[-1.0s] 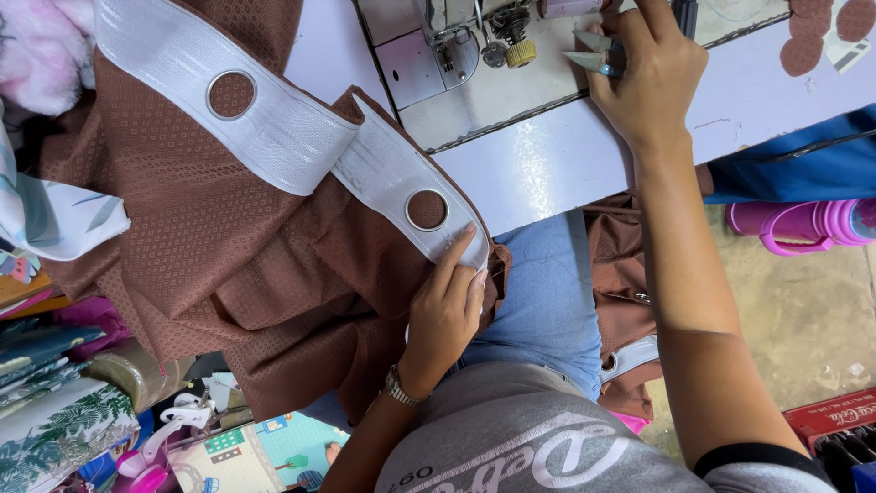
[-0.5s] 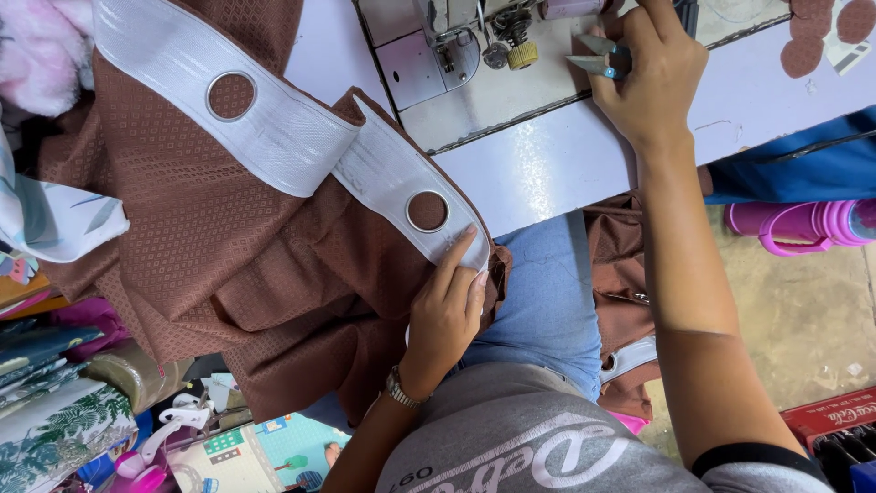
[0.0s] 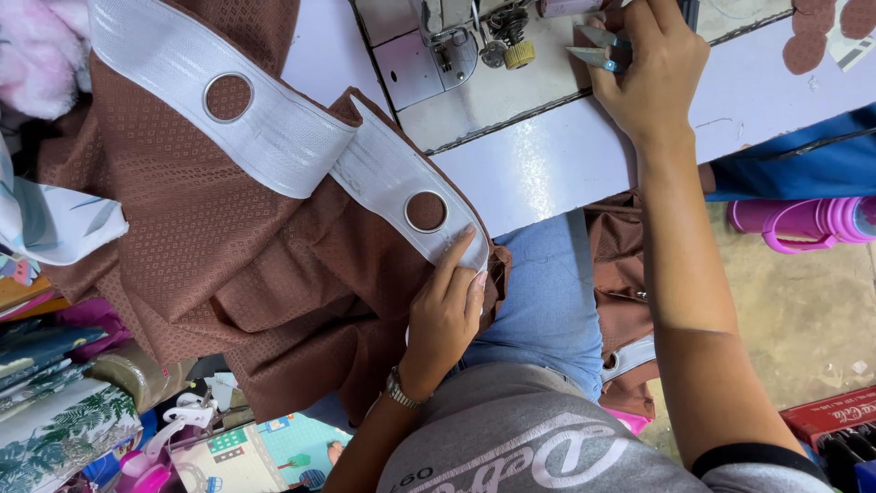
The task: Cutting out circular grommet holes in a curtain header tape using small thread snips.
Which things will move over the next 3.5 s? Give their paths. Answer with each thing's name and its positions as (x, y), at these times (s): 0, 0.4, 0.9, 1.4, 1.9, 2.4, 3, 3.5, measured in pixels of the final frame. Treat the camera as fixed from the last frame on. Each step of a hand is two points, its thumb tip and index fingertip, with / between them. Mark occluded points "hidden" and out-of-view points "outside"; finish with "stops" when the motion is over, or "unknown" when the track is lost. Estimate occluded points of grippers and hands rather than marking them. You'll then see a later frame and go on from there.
small thread snips: (609, 56) (622, 50) (633, 46) (610, 65) (631, 43) (636, 25) (639, 35) (635, 27)
right hand: (593, 42)/(608, 33) (618, 42)/(623, 25) (637, 28)/(643, 39) (617, 61)/(618, 58) (634, 51)/(641, 14) (646, 28)/outside (643, 39)/outside (640, 32)/(656, 0)

